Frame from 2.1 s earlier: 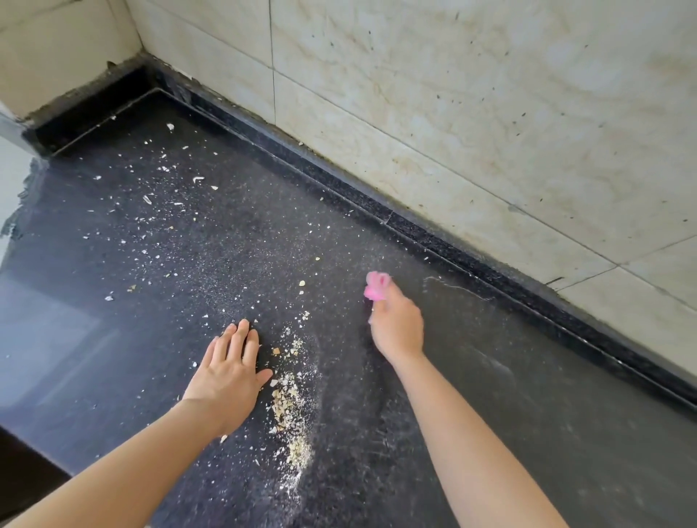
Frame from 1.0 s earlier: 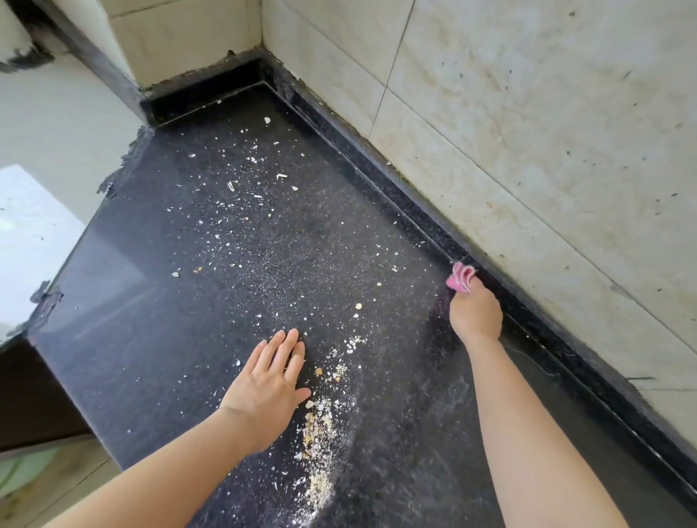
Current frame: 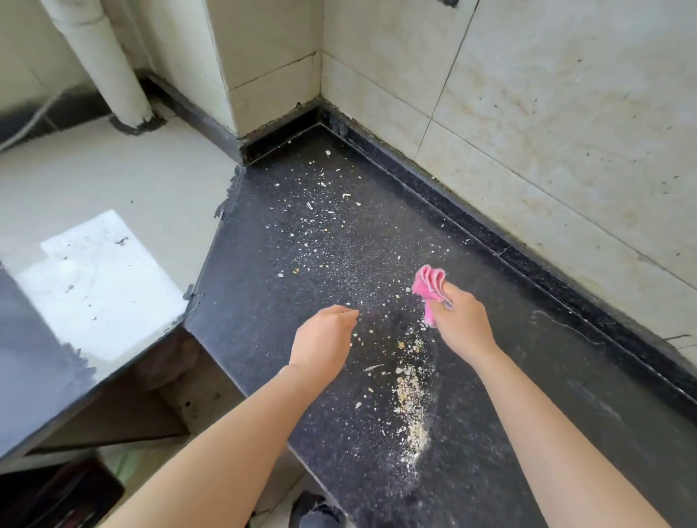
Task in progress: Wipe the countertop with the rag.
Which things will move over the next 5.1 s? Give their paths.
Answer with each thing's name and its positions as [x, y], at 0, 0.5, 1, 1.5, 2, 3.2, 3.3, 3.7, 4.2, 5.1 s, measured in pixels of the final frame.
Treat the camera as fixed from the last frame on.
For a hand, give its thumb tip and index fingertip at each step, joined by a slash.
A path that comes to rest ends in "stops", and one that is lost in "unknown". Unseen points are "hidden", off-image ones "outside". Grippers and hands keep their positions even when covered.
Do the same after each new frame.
pink rag: [429, 287] [199, 303] outside [87, 275] [66, 344] outside outside outside outside outside
left hand: [343, 323]/[352, 322] [109, 319]/[121, 316] outside outside outside outside outside outside outside outside
right hand: [438, 296]/[430, 305] [196, 320]/[188, 324] outside [90, 283]/[95, 252] [93, 361]/[52, 323] outside outside outside outside outside

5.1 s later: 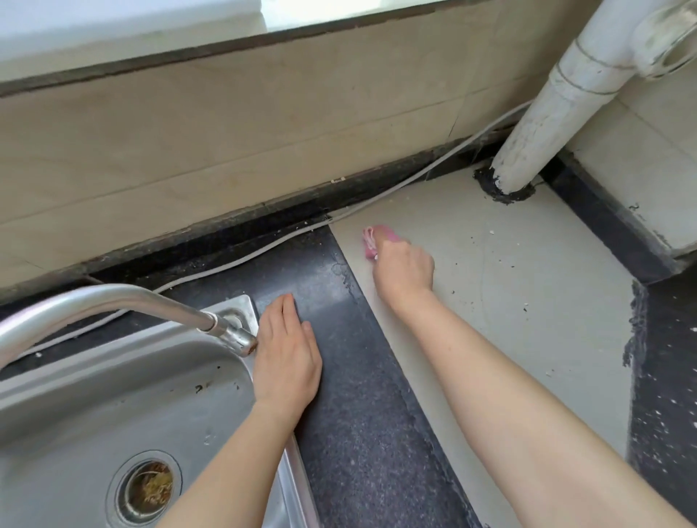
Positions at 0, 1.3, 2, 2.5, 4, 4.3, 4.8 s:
pink rag: [376, 241] [392, 209] [324, 224] [325, 226] [474, 269] [505, 266] [498, 315]
white cable: [328, 222] [328, 222] [325, 192] [325, 199] [329, 216] stops
left hand: [299, 324]/[286, 300] [290, 255]/[272, 236] [273, 210]/[261, 215] [274, 220]/[265, 222] [356, 306]/[343, 282] [368, 329]/[349, 297] [350, 352]/[327, 317]
right hand: [381, 250]/[373, 233] [402, 202]/[398, 196] [339, 247]/[325, 231] [340, 229]/[312, 211] [480, 292]/[475, 251] [510, 289]/[505, 252] [502, 340]/[497, 299]

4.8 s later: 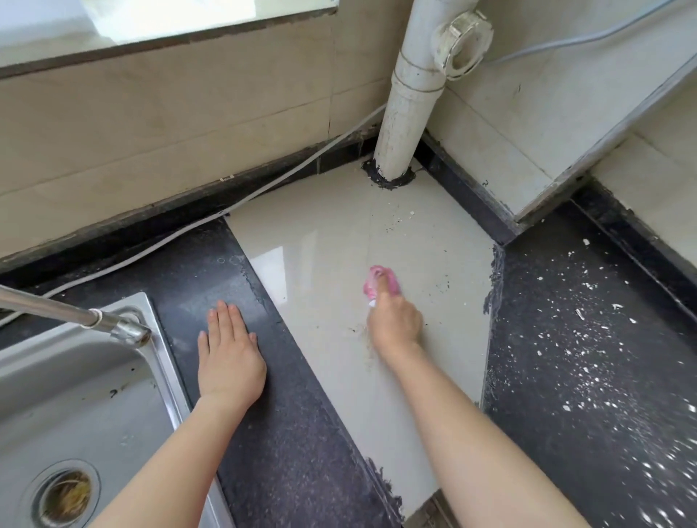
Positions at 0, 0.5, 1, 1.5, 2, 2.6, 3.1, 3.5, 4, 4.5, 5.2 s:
pink rag: [379, 284] [302, 332] [410, 349] [509, 364] [460, 412] [414, 319] [459, 250] [363, 227] [308, 188] [343, 178] [411, 226]
left hand: [247, 331]/[225, 304] [247, 331]/[227, 304] [291, 352]/[279, 321] [298, 357]/[283, 324] [298, 358]/[283, 325] [292, 358]/[279, 321] [312, 335]/[318, 335] [295, 251]/[289, 249] [287, 247]/[282, 238] stops
right hand: [383, 304]/[378, 270] [314, 356]/[300, 311] [422, 375]/[415, 328] [524, 402]/[514, 351] [482, 441]/[462, 387] [429, 337]/[423, 304] [457, 257]/[451, 242] [375, 231]/[362, 220] [330, 184]/[324, 187] [355, 183]/[356, 181] [401, 226]/[423, 223]

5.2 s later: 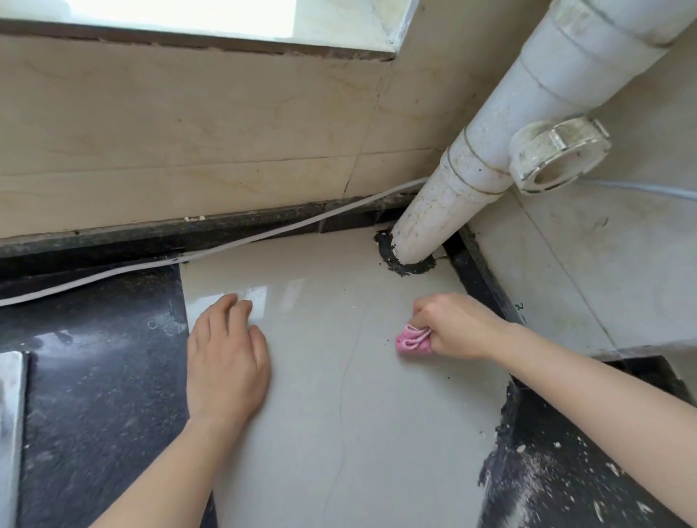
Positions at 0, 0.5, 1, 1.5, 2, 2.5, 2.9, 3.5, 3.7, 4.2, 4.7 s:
pink rag: [414, 340] [347, 308] [377, 274] [453, 295] [450, 312] [436, 309] [505, 424] [518, 481] [461, 328] [481, 375] [511, 426]
left hand: [249, 329]/[245, 310] [246, 329]/[245, 310] [246, 331]/[245, 311] [247, 329]/[246, 309] [252, 328]/[246, 308] [252, 329]/[246, 308] [251, 332]/[243, 313] [385, 384]/[381, 360] [386, 378]/[385, 354] [388, 379]/[385, 354] [394, 380]/[390, 357]
right hand: [402, 339]/[430, 337] [370, 314]/[344, 310] [395, 286]/[384, 273] [461, 295]/[449, 297] [458, 313]/[450, 318] [438, 326]/[427, 310] [501, 426]/[524, 441] [528, 479]/[520, 476] [466, 331]/[454, 316] [478, 373]/[494, 383] [528, 444]/[509, 429]

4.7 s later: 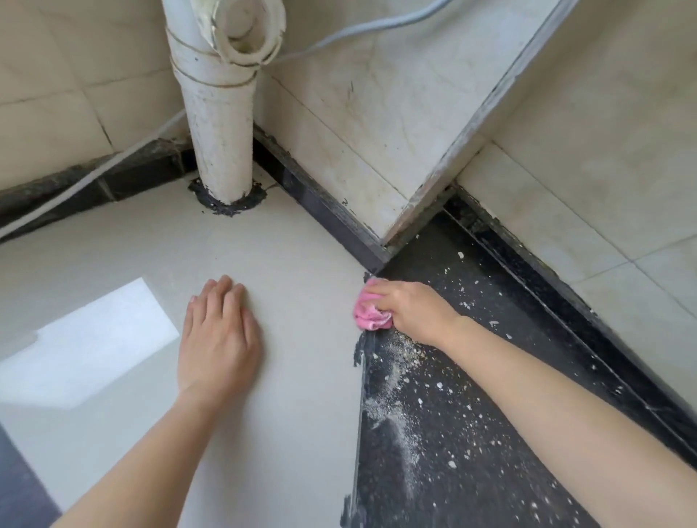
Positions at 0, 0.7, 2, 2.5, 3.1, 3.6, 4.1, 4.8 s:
pink rag: [371, 307] [428, 401] outside outside [392, 296] [512, 439] [404, 267] [423, 255]
left hand: [242, 312]/[238, 294] [315, 406]/[288, 364] [319, 419]/[294, 373] [319, 421]/[295, 376] [361, 324]/[344, 297] stops
right hand: [388, 314]/[371, 310] [459, 403]/[446, 411] outside outside [406, 299]/[389, 290] [526, 437]/[538, 446] [415, 273]/[421, 272] [431, 258]/[430, 267]

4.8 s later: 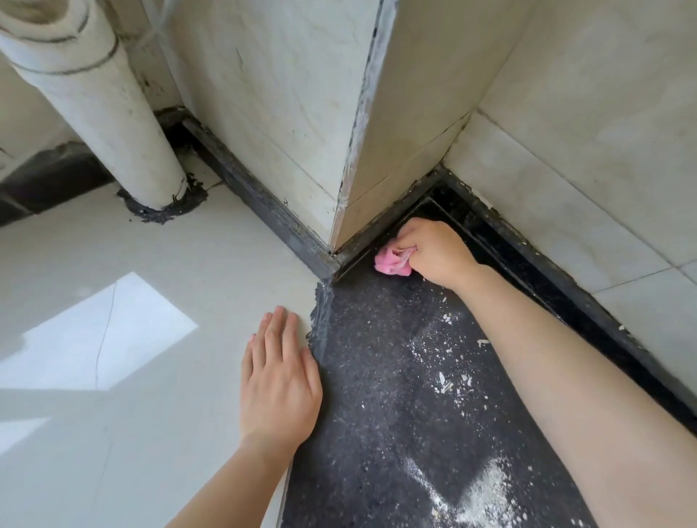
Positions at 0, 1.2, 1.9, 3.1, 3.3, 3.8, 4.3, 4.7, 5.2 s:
pink rag: [393, 259] [376, 263] [449, 343] [484, 278] [497, 310] [571, 523] [473, 397] outside [402, 454]
left hand: [304, 350]/[291, 316] [304, 351]/[290, 318] [304, 350]/[291, 319] [303, 350]/[290, 318] [304, 350]/[292, 319] [304, 353]/[294, 322] [304, 353]/[292, 324] [302, 388]/[286, 351] outside/[294, 471]
right hand: [403, 262]/[401, 275] [377, 254]/[388, 265] [471, 343]/[474, 359] [514, 285]/[496, 276] [537, 330]/[514, 313] outside [507, 420]/[468, 409] outside [440, 478]/[404, 444]

